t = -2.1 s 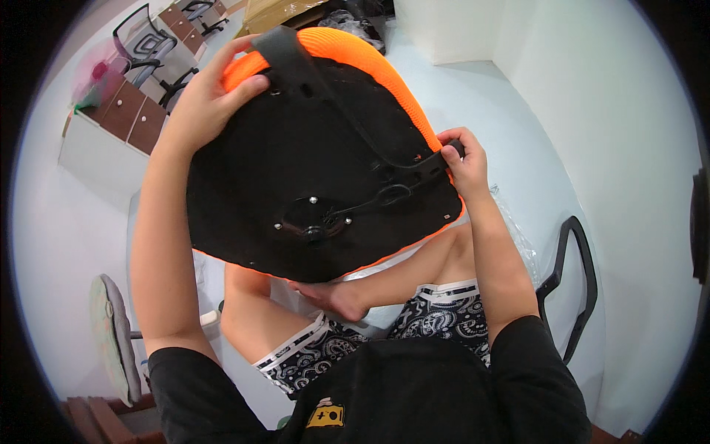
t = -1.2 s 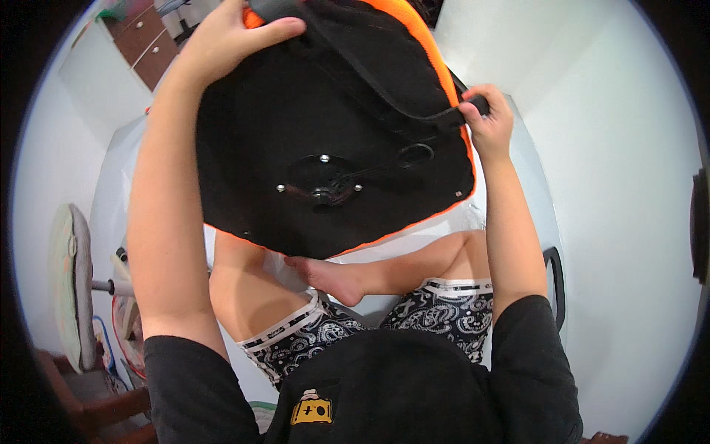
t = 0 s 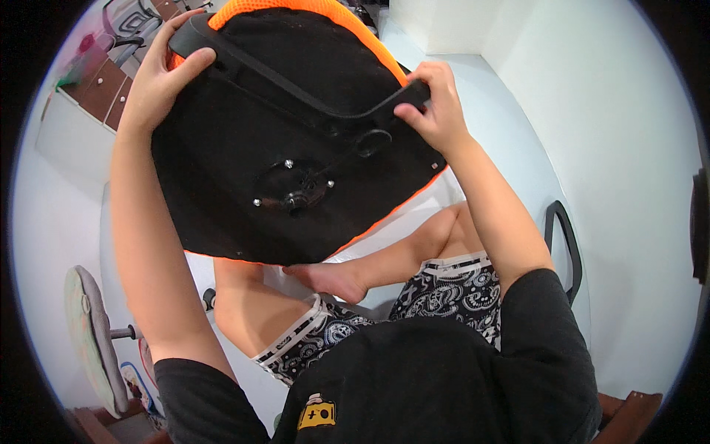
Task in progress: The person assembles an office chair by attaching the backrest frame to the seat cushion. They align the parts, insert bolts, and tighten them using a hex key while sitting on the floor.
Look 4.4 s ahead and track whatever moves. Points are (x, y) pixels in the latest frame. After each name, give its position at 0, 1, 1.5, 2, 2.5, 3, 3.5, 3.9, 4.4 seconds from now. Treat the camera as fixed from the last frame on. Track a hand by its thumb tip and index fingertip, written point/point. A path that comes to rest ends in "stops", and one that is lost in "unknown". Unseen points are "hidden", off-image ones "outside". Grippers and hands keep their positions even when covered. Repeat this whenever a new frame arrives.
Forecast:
orange and black seat cushion: (297, 133) (342, 157) (314, 138) (281, 138) (264, 148) (271, 142) (276, 146) (265, 151) (247, 167)
black plastic armrest: (316, 109) (361, 153) (329, 105) (313, 101) (327, 89) (320, 93) (287, 98) (246, 103) (226, 110)
left hand: (206, 56)/(201, 17) (270, 102)/outside (223, 40)/outside (219, 50)/(193, 7) (207, 18)/outside (205, 19)/(193, 3) (189, 73)/(164, 17) (145, 91)/(127, 62) (128, 111)/(104, 81)
right hand: (388, 112)/(410, 81) (452, 176)/(450, 91) (412, 117)/(396, 65) (399, 103)/(386, 54) (413, 100)/(404, 54) (406, 99)/(400, 58) (370, 79)/(359, 36) (327, 70)/(307, 26) (273, 307)/(225, 276)

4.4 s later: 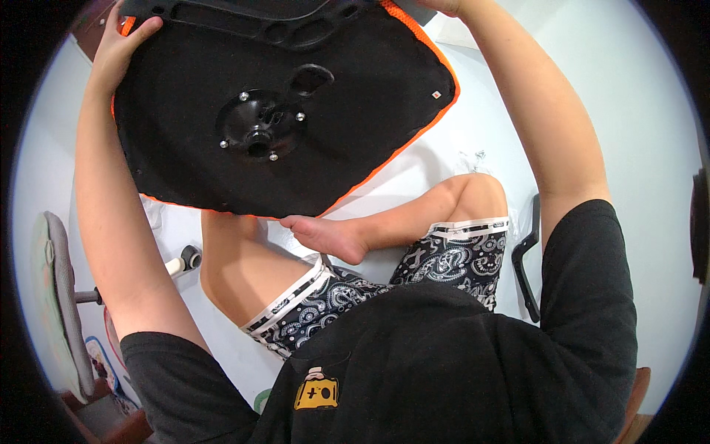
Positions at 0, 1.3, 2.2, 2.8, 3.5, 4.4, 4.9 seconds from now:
orange and black seat cushion: (277, 89) hidden (231, 195) (227, 209) (198, 204) (275, 183) (274, 184)
black plastic armrest: (272, 27) hidden (246, 129) (275, 149) (291, 140) (256, 157) (255, 156)

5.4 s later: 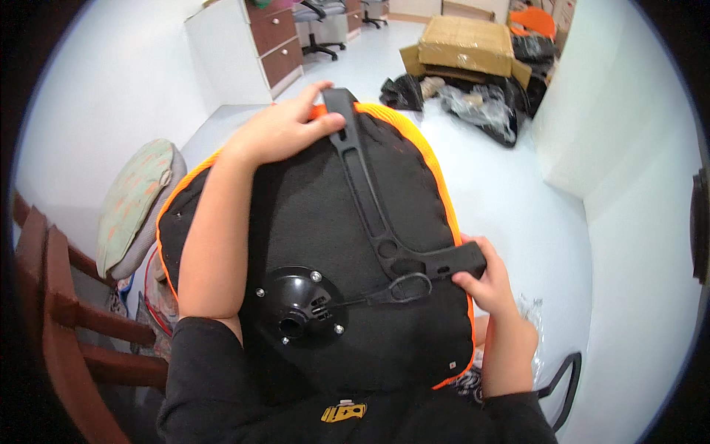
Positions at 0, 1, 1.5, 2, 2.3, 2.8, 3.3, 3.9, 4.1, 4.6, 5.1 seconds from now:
orange and black seat cushion: (322, 255) (354, 261) (319, 270) (324, 276) (352, 267) (350, 263) (347, 259) (328, 266) (322, 270) stops
black plastic armrest: (384, 239) (377, 243) (356, 229) (359, 233) (354, 250) (356, 247) (360, 246) (381, 245) (386, 246) stops
silver bolt: hidden hidden hidden hidden hidden (522, 301) (509, 301) (443, 272) stops
left hand: (344, 122)/(328, 88) (329, 137)/(319, 79) (284, 118)/(289, 83) (289, 123)/(292, 79) (327, 139)/(321, 86) (334, 142)/(325, 91) (334, 148)/(323, 92) (346, 151)/(335, 94) (348, 155)/(333, 99) (350, 156)/(335, 101) (350, 158)/(336, 104)
right hand: (449, 278)/(459, 238) (441, 281)/(450, 235) (533, 291)/(542, 276) (518, 320)/(518, 315) (525, 324)/(525, 320) (523, 315)/(526, 304) (508, 302)/(507, 295) (445, 279)/(450, 273) (443, 279)/(443, 273) (447, 279)/(447, 272) (445, 284)/(450, 278)

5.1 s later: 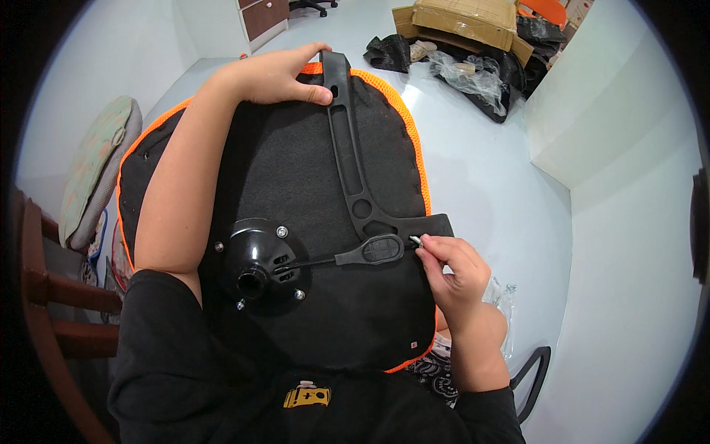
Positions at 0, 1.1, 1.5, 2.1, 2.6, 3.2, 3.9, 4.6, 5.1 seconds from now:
orange and black seat cushion: (288, 222) (308, 216) (313, 221) (312, 217) (303, 214) (295, 214) (286, 216) (282, 218) (279, 218)
black plastic armrest: (361, 204) (349, 201) (347, 201) (348, 202) (345, 202) (351, 203) (361, 204) (362, 201) (369, 199)
left hand: (331, 104)/(325, 50) (315, 97)/(315, 50) (314, 95)/(313, 46) (317, 95)/(314, 50) (322, 98)/(316, 49) (326, 100)/(318, 49) (329, 96)/(320, 38) (324, 88)/(315, 25) (333, 84)/(318, 25)
right hand: (417, 252)/(423, 245) (430, 252)/(436, 251) (405, 247)/(427, 251) (422, 249)/(431, 253) (429, 251)/(433, 240) (414, 248)/(419, 237) (425, 252)/(420, 241) (421, 245)/(440, 244) (422, 243)/(444, 248)

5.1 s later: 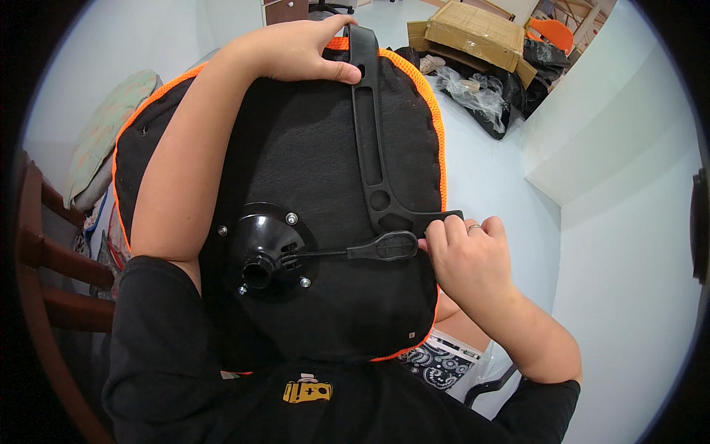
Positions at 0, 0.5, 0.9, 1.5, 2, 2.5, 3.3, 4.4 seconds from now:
orange and black seat cushion: (291, 205) (292, 205) (291, 205) (292, 204) (293, 203) (319, 195) (298, 217) (302, 225)
black plastic armrest: (379, 195) (381, 196) (379, 197) (378, 196) (381, 196) (359, 188) (330, 180) (338, 191)
silver bolt: hidden (431, 233) (428, 237) hidden hidden (414, 236) (322, 189) (400, 216)
left hand: (360, 83)/(349, 25) (359, 82)/(349, 22) (356, 82)/(349, 21) (357, 83)/(349, 17) (361, 81)/(350, 19) (346, 71)/(348, 12) (307, 77)/(312, 47) (325, 106)/(322, 73)
right hand: (426, 240)/(446, 246) (428, 243)/(448, 245) (432, 246)/(450, 248) (424, 244)/(444, 245) (423, 236)/(443, 244) (485, 248)/(503, 249) (477, 305)/(476, 304) (412, 225)/(410, 215)

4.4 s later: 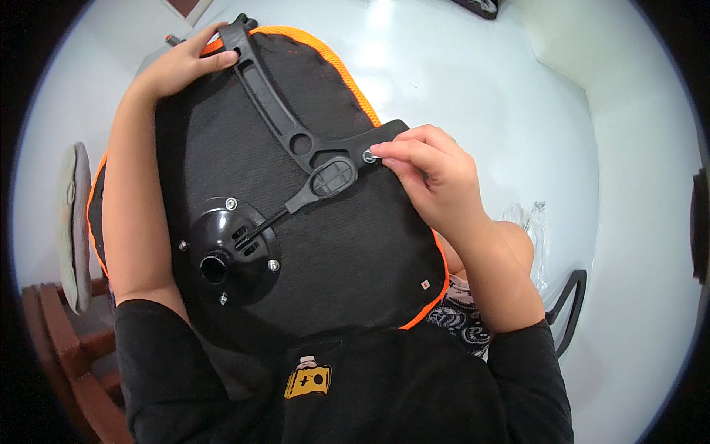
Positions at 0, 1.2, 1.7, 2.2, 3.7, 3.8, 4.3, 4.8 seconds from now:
orange and black seat cushion: (272, 200) (257, 206) (258, 206) (258, 205) (258, 202) stops
black plastic armrest: (300, 142) (318, 140) (321, 138) (322, 139) (316, 141) stops

